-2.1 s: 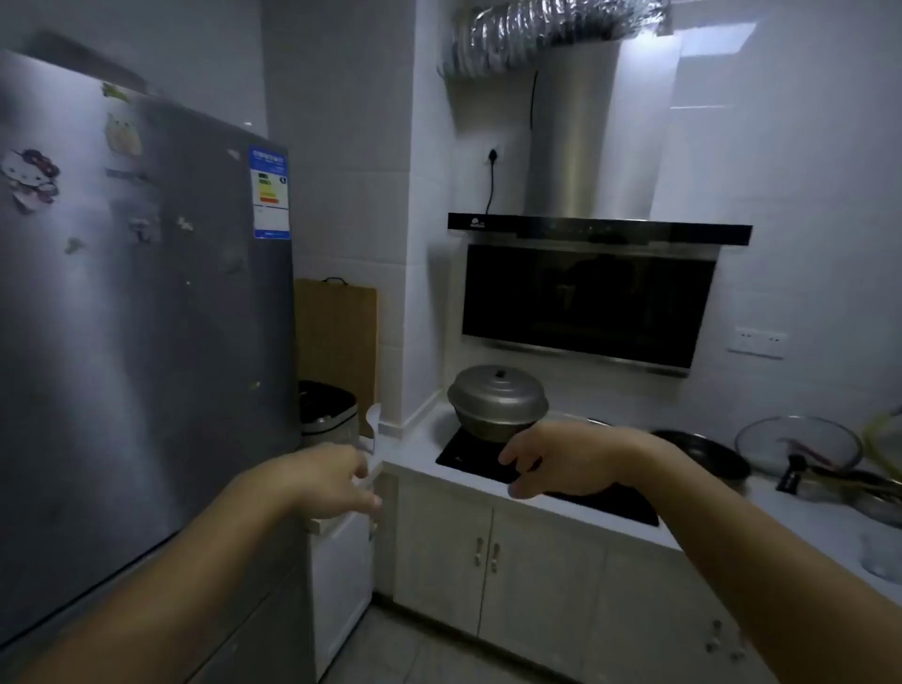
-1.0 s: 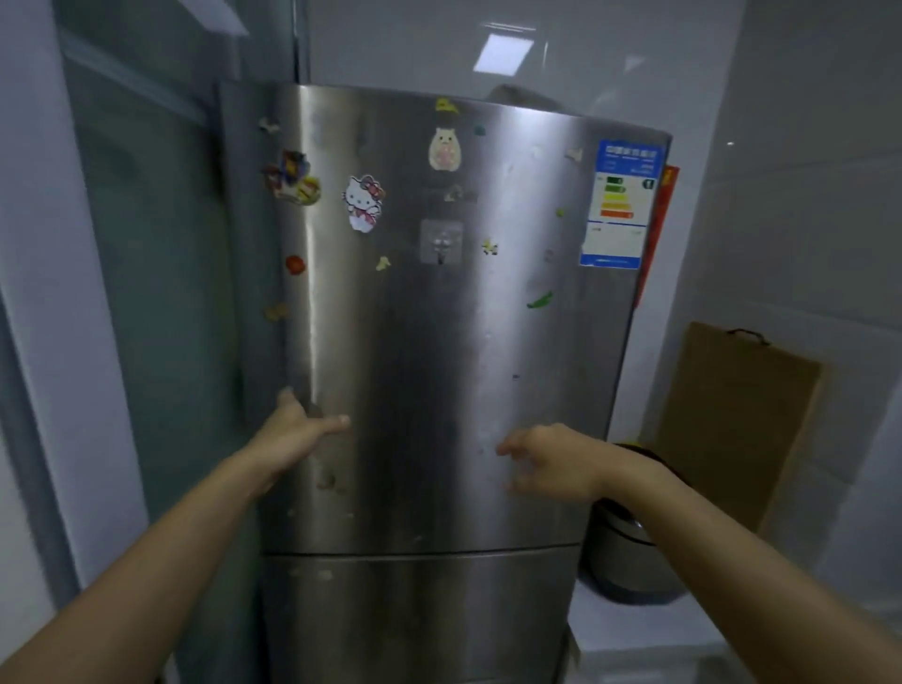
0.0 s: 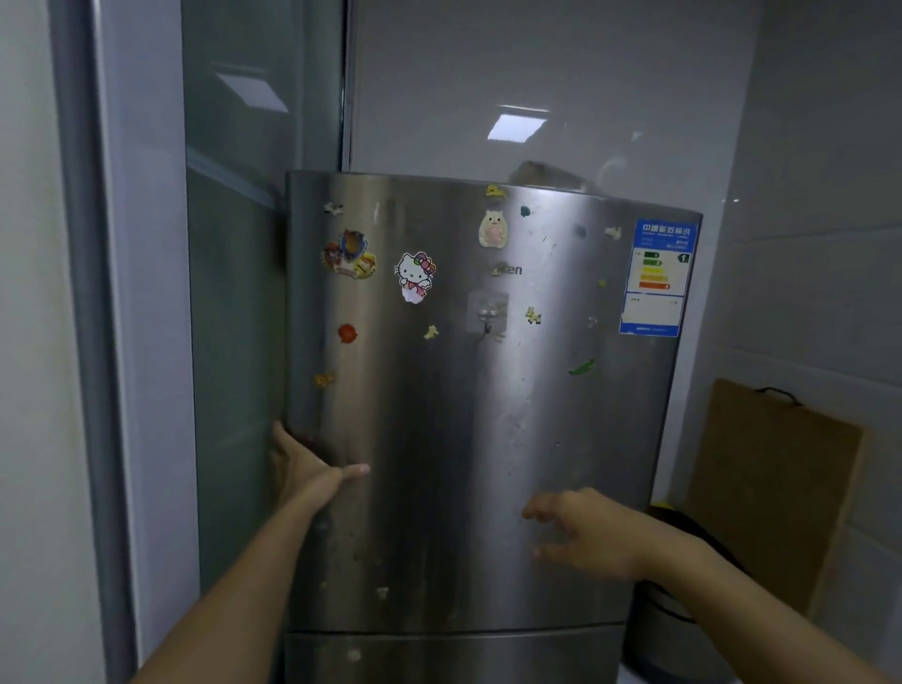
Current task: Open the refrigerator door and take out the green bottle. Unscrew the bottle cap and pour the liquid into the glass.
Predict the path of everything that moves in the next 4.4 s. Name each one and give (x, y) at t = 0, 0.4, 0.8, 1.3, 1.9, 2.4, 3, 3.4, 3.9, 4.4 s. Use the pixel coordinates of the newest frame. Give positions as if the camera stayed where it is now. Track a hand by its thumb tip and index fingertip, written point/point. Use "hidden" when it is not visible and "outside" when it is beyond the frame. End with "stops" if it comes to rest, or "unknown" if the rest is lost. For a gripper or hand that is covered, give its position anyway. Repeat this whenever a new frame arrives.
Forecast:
stainless steel refrigerator door with stickers: (482, 406) (478, 410) (508, 448) (641, 575) outside outside outside outside outside hidden
left hand: (368, 469)/(273, 419) (366, 519)/(262, 475) (371, 665)/(281, 534) outside outside outside outside unknown
right hand: (528, 548)/(517, 503) (498, 579)/(489, 486) outside/(505, 540) outside outside outside outside outside unknown

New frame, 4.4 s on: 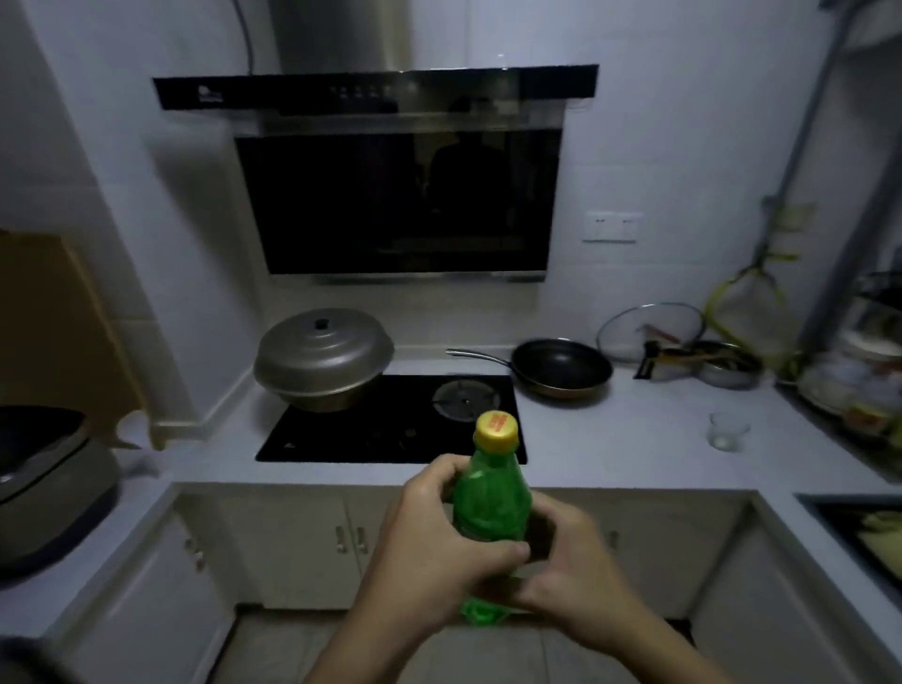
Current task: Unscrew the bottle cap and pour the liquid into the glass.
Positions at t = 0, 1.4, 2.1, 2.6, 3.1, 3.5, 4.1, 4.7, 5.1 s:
green plastic bottle: (490, 519) (697, 372) (723, 361) (719, 369) (705, 384) (706, 395) stops
yellow bottle cap: (496, 432) (719, 302) (751, 303) (756, 310) (743, 327) (734, 339) stops
left hand: (530, 562)/(500, 484) (711, 347)/(704, 341) (734, 343)/(715, 338) (732, 351)/(709, 344) (713, 361)/(718, 364) (717, 370)/(719, 375) (723, 371)/(698, 376) (702, 377)/(729, 372) (716, 369)/(719, 368)
right hand: (473, 581)/(473, 499) (674, 404)/(685, 396) (698, 394)/(705, 383) (692, 396)/(700, 393) (683, 408)/(687, 405) (680, 417)/(686, 413) stops

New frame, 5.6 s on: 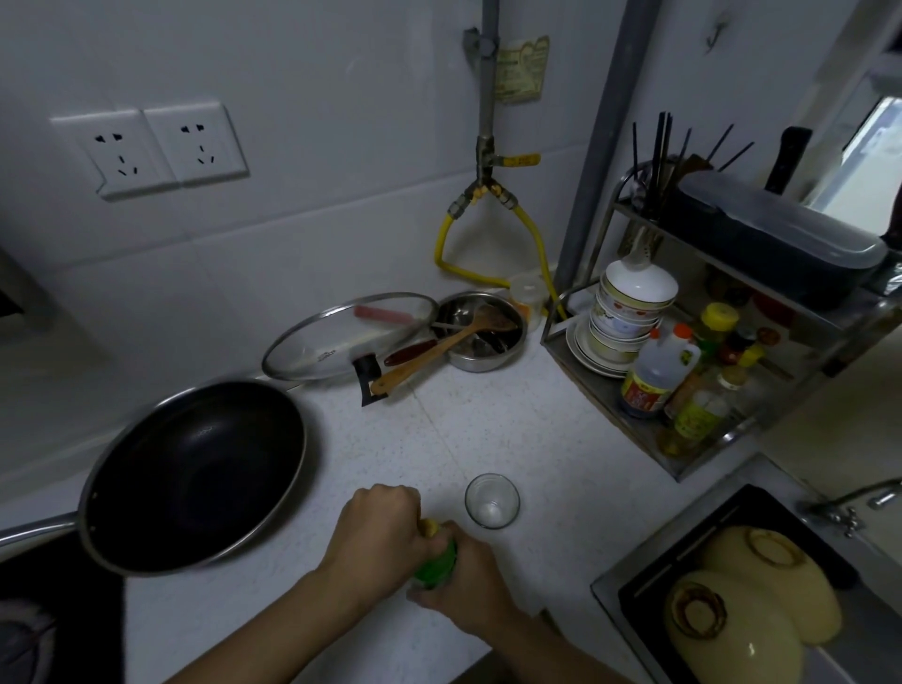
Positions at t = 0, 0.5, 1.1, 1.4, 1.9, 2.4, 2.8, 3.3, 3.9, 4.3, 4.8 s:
green plastic bottle: (437, 563) (440, 563) (493, 555) (532, 551) (564, 566) (574, 574) (578, 577) (580, 577) (588, 582) (588, 579) (589, 575)
yellow bottle cap: (427, 529) (430, 520) (395, 536) (391, 576) (391, 590) stops
left hand: (448, 521)/(414, 528) (454, 510)/(426, 512) (399, 551)/(384, 548) (399, 575)/(394, 547) (400, 594)/(403, 586) (396, 602)/(400, 583) (393, 597)/(399, 579) (393, 590)/(398, 566) (392, 593)/(398, 576) stops
right hand: (404, 597)/(421, 548) (411, 595)/(425, 546) (463, 594)/(483, 544) (514, 587)/(529, 556) (542, 598)/(555, 541) (550, 596)/(566, 535) (552, 596)/(571, 539) (553, 600)/(569, 542) (560, 605)/(578, 551) (559, 603)/(580, 550) (559, 593)/(580, 544)

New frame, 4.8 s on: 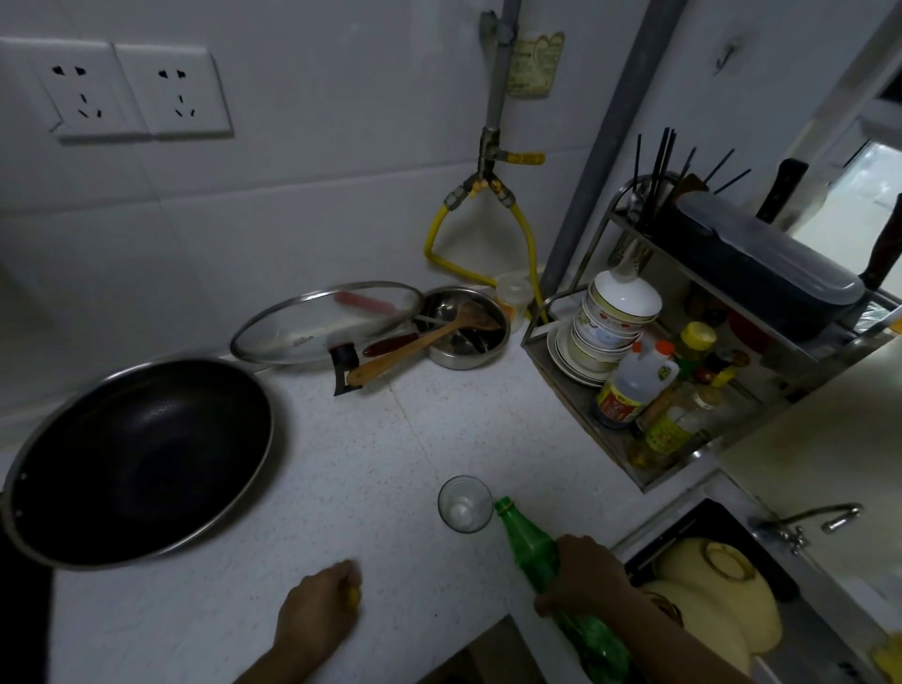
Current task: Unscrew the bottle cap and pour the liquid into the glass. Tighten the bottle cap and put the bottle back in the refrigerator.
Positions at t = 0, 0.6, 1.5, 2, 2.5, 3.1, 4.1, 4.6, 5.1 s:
green plastic bottle: (558, 584) (550, 588) (538, 579) (491, 563) (455, 566) (390, 560) (382, 556) stops
yellow bottle cap: (352, 597) (353, 598) (388, 534) (428, 509) (399, 499) (360, 509) (374, 525) stops
left hand: (356, 596)/(363, 575) (357, 597)/(365, 580) (400, 543)/(387, 530) (434, 526)/(433, 505) (407, 523)/(406, 490) (367, 536)/(371, 497) (399, 542)/(367, 531) (397, 555)/(407, 517) (394, 534)/(368, 508)
right hand: (528, 601)/(550, 551) (521, 613)/(543, 560) (510, 600)/(533, 540) (471, 602)/(481, 540) (434, 613)/(444, 541) (365, 606)/(383, 554) (361, 590)/(360, 538) (365, 595)/(360, 539) (360, 593)/(356, 524)

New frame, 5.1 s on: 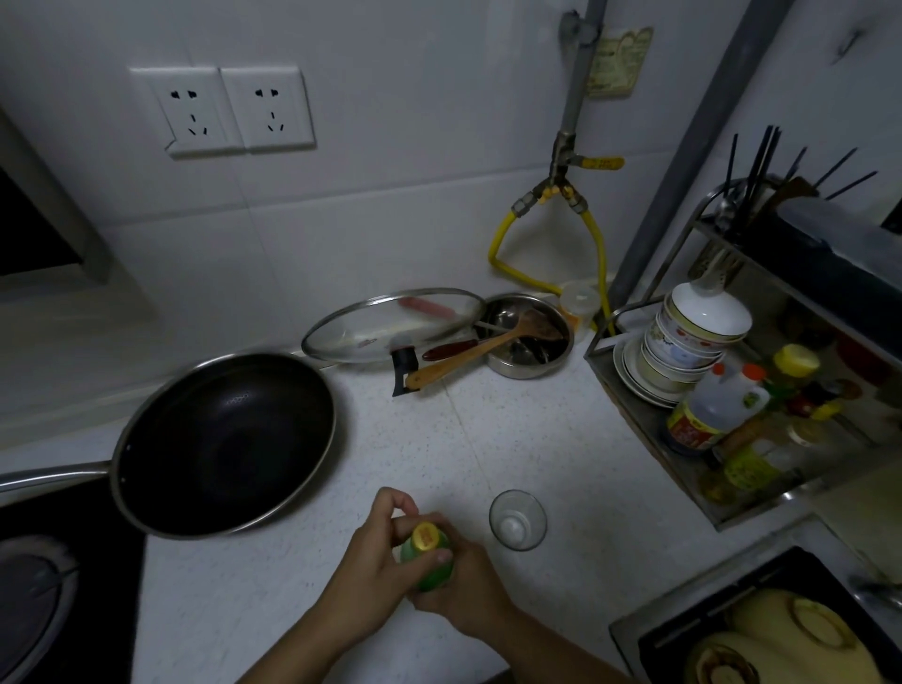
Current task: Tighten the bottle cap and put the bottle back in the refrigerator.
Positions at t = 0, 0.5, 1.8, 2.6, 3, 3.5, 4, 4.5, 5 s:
yellow bottle cap: (424, 536) (425, 542) (429, 539) (425, 540) (429, 537) (436, 539) (432, 543) (433, 546) (444, 552)
left hand: (446, 546)/(421, 516) (457, 573)/(454, 529) (446, 552)/(438, 532) (452, 562)/(429, 531) (450, 545)/(438, 529) (443, 556)/(440, 534) (445, 561)/(443, 528) (442, 562)/(445, 532) (462, 580)/(451, 528)
right hand: (408, 598)/(408, 528) (410, 603)/(406, 543) (412, 601)/(412, 538) (403, 595)/(409, 549) (406, 588)/(413, 548) (433, 608)/(416, 551) (395, 593)/(430, 537) (432, 596)/(422, 534) (402, 602)/(421, 549)

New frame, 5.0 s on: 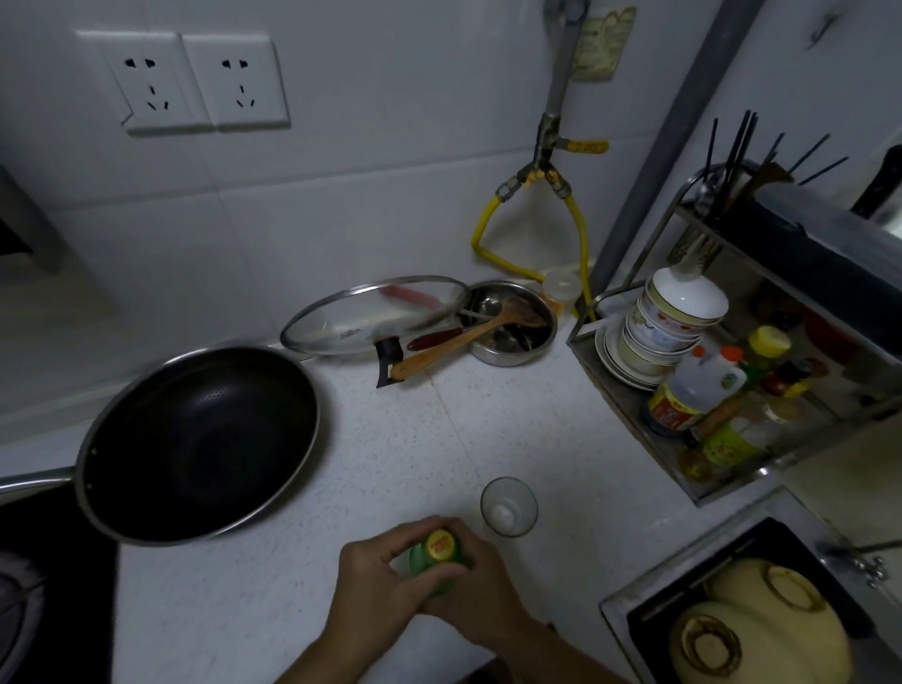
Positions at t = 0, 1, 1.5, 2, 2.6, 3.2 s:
green plastic bottle: (437, 564) (435, 564) (405, 582) outside hidden hidden
yellow bottle cap: (441, 544) (441, 543) (412, 535) outside hidden hidden
left hand: (463, 572)/(449, 520) (429, 578)/(415, 508) (416, 659)/(384, 543) outside unknown
right hand: (400, 597)/(416, 542) (409, 606)/(427, 538) (379, 623)/(398, 561) outside unknown

